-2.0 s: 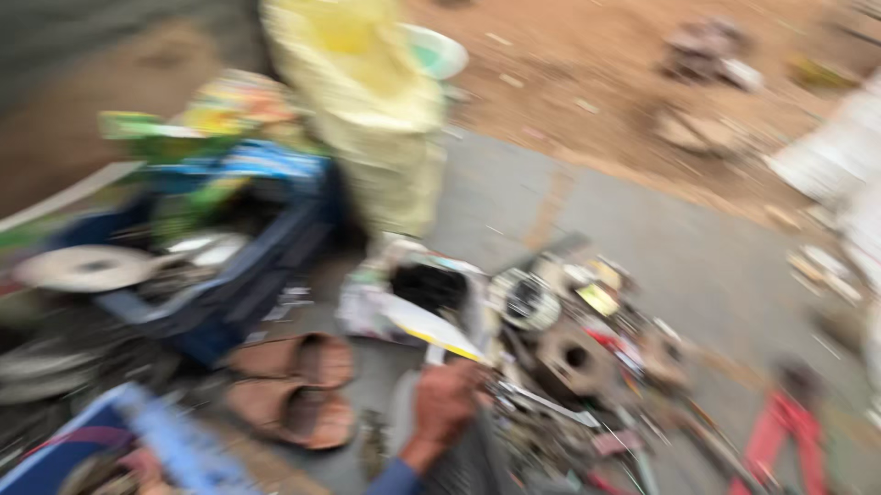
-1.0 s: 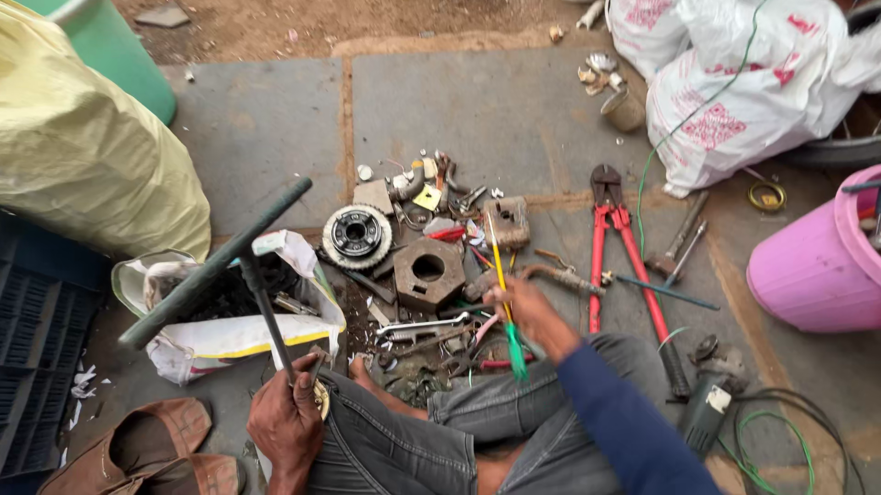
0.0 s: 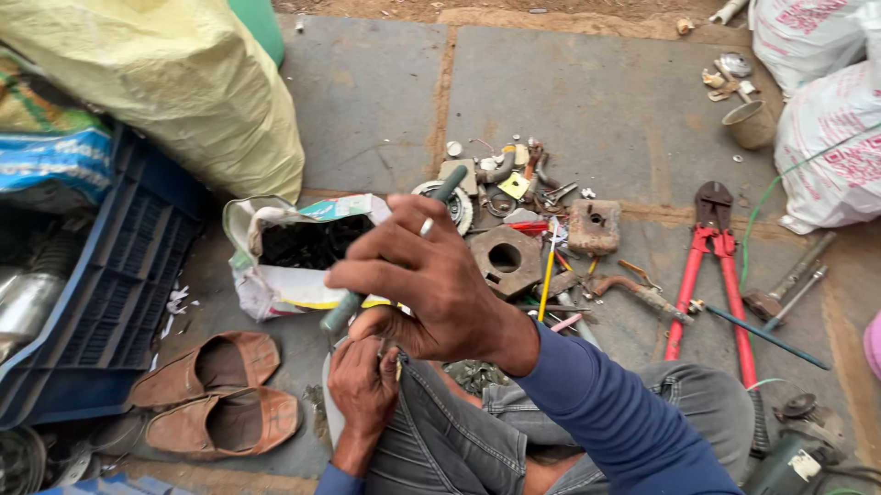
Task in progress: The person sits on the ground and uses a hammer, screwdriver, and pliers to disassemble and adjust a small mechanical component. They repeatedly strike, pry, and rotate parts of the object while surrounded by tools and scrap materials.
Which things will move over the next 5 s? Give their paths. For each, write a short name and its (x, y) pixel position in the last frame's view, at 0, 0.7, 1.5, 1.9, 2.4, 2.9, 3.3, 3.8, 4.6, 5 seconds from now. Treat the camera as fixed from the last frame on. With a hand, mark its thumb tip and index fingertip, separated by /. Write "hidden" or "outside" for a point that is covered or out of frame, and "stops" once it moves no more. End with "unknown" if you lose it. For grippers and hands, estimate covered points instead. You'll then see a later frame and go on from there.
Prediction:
T-handle socket wrench: (392, 282) (364, 325) (417, 296) (420, 308) (420, 296) (415, 313) (425, 264) (404, 284) (398, 347) (414, 373)
round brass and black horn component: (390, 366) (374, 358) (377, 368) (391, 366) hidden hidden hidden hidden (382, 380) (380, 382)
left hand: (397, 344)/(383, 335) (407, 363)/(384, 338) (401, 364)/(402, 335) (405, 345)/(410, 358) (406, 362)/(409, 333) (391, 349)/(399, 360) (397, 329)/(403, 343) (402, 331)/(395, 331) (387, 346)/(385, 349) (388, 345)/(384, 347)
right hand: (345, 341)/(329, 277) (348, 380)/(355, 359) (579, 242)/(521, 312) (551, 371)/(495, 292) (295, 353)/(359, 248) (602, 253)/(527, 341) (471, 308)/(452, 316) (357, 273)/(392, 205) (361, 360)/(404, 287) (587, 335)/(508, 414)

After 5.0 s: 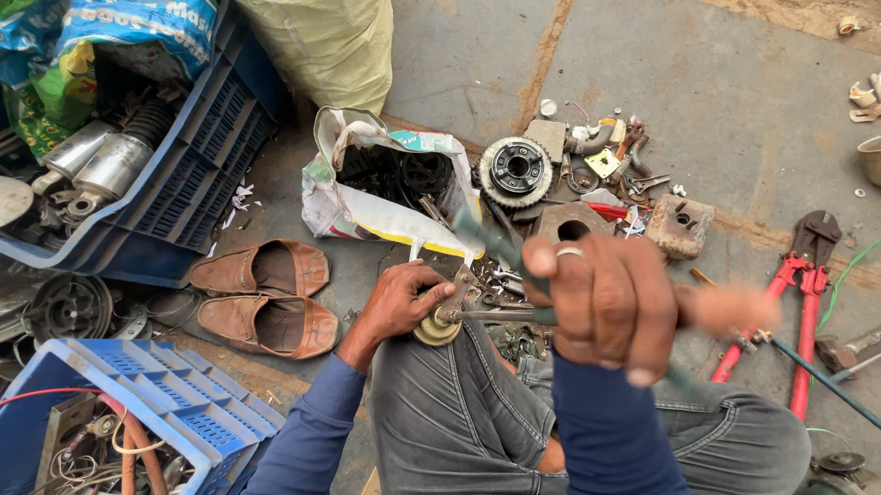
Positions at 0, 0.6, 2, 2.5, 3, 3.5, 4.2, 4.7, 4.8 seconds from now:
T-handle socket wrench: (530, 315) (560, 259) (528, 208) (591, 234) (507, 228) (590, 261) (516, 242) (581, 230) (592, 232)
left hand: (452, 286)/(444, 287) (476, 298)/(487, 310) (471, 287)/(477, 294) (478, 290)/(480, 289) (468, 291)/(474, 295) (466, 299)/(476, 302) (469, 306)/(473, 291) (450, 269)/(471, 269) (457, 275)/(474, 274)
right hand: (767, 322)/(633, 381) (732, 203)/(653, 259) (584, 229)/(560, 239) (576, 322)/(604, 218) (648, 204)/(658, 180) (547, 365)/(544, 293) (510, 272)/(506, 245) (545, 250)/(550, 211) (572, 243)/(579, 203)

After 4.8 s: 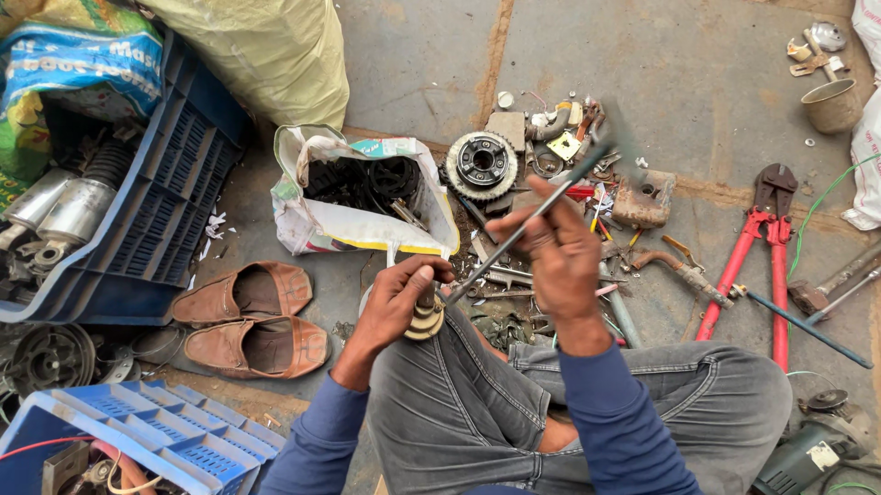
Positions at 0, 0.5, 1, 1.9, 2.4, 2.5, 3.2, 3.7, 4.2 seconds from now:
T-handle socket wrench: (544, 206) (635, 216) (630, 265) (668, 254) stops
round brass and black horn component: (423, 315) (425, 310) (420, 315) (517, 303) (518, 291) (514, 285) (503, 271) stops
flat metal bracket strip: hidden (430, 302) (425, 286) (531, 299) (574, 274) (575, 273) (579, 265) (588, 259) (605, 265)
left hand: (430, 270)/(447, 267) (440, 311)/(437, 284) (444, 332)/(414, 287) (518, 330)/(530, 285) (520, 312)/(527, 279) (519, 305)/(523, 273) (512, 284)/(513, 262) stops
right hand: (531, 220)/(532, 182) (625, 221)/(631, 198) (617, 265)/(622, 248) (536, 307)/(531, 285) (592, 252)/(572, 256) (601, 253)/(576, 253) (589, 273)/(579, 246) (597, 274)/(596, 242) (613, 260)/(604, 258)

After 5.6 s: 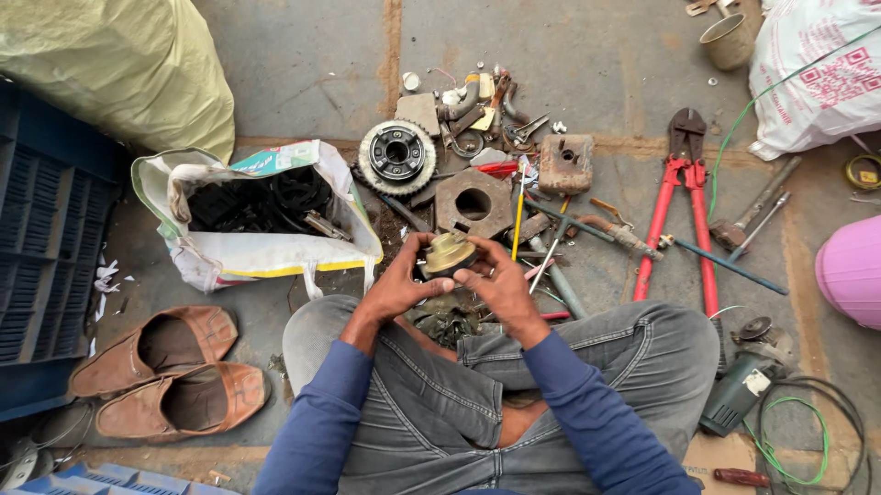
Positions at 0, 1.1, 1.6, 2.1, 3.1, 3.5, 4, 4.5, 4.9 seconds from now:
T-handle socket wrench: (553, 247) (553, 247) (553, 247) (542, 262) (713, 187) (729, 199) (725, 222) (692, 239) (692, 239)
round brass and black horn component: (446, 256) (436, 248) (390, 252) (387, 252) (388, 252) (387, 253) (380, 255) (381, 249) (383, 244)
left hand: (452, 281)/(439, 239) (421, 270)/(416, 213) (360, 223)/(408, 225) (357, 218)/(414, 224) (359, 220)/(410, 221) (361, 221)/(409, 223) (356, 223)/(402, 231) (340, 216)/(400, 223) (344, 207)/(405, 214)
right hand: (458, 276)/(466, 241) (431, 293)/(456, 240) (478, 311)/(479, 287) (532, 290)/(519, 277) (716, 162)/(691, 178) (730, 182)/(730, 181) (727, 209)/(756, 186) (548, 247)/(540, 237) (521, 272)/(532, 277)

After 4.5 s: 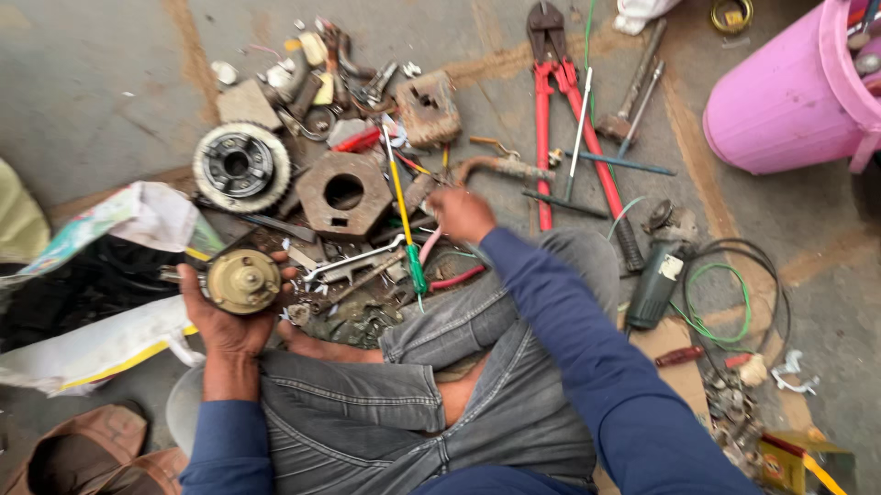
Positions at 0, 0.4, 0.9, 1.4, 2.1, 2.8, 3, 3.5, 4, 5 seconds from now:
round brass and black horn component: (244, 281) (237, 279) (229, 281) (228, 276) (253, 261) (258, 264) (259, 267) (258, 266) (265, 270) (286, 272)
pliers with pink and red handles: (438, 267) (438, 267) (429, 253) (442, 248) (367, 324) (275, 435) (279, 423) (325, 396) (317, 375) (298, 380)
left hand: (172, 267)/(257, 244) (164, 259)/(252, 234) (150, 253)/(240, 226) (155, 249)/(237, 225) (191, 234)/(264, 218) (204, 240)/(274, 221) (203, 242)/(276, 222) (200, 240)/(274, 227) (209, 243)/(283, 226) (243, 242)/(304, 234)
right hand: (435, 205)/(424, 197) (418, 240)/(432, 240) (424, 292)/(433, 281) (453, 239)/(446, 227) (410, 344)/(368, 293) (366, 435)/(305, 370) (365, 426)/(313, 356) (363, 404)/(347, 348) (380, 370)/(355, 329) (379, 359)/(355, 319)

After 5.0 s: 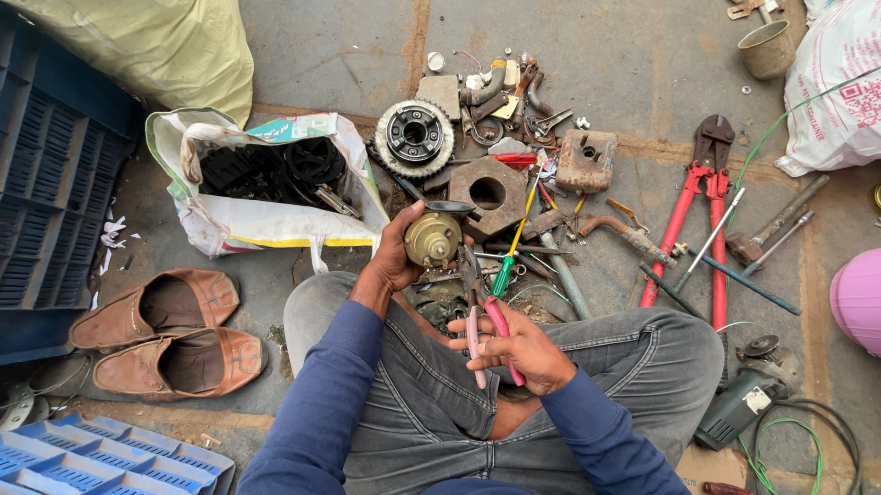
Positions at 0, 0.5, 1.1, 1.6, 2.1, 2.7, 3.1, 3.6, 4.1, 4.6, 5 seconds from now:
yellow screwdriver with green handle: (519, 231) (519, 231) (519, 231) (527, 240) (540, 268) (522, 301) (528, 298) (552, 317) (541, 321) (533, 322) (533, 305)
round brass and black horn component: (434, 238) (428, 225) (429, 216) (430, 214) (424, 218) (423, 222) (432, 223) (434, 237) (424, 247) (417, 252) (408, 246)
pliers with pink and red handles: (482, 316) (547, 274) (547, 269) (540, 270) stops
left hand: (419, 198)/(460, 214) (414, 197)/(444, 203) (394, 186)/(446, 197) (403, 186)/(444, 193) (399, 198)/(438, 197) (399, 204)/(431, 198) (413, 217)/(432, 198) (426, 239)/(447, 207) (425, 231)/(447, 232) (420, 239)/(438, 235) (405, 221)/(429, 224)
right hand: (480, 345)/(467, 303) (528, 287)/(545, 263) (518, 274)/(546, 250) (513, 261)/(518, 251) (569, 348)/(572, 313) (574, 371)/(566, 332) (586, 375)/(574, 335) (620, 382)/(610, 350) (622, 375)/(590, 348) (600, 380)/(579, 340) (594, 356)/(606, 328)

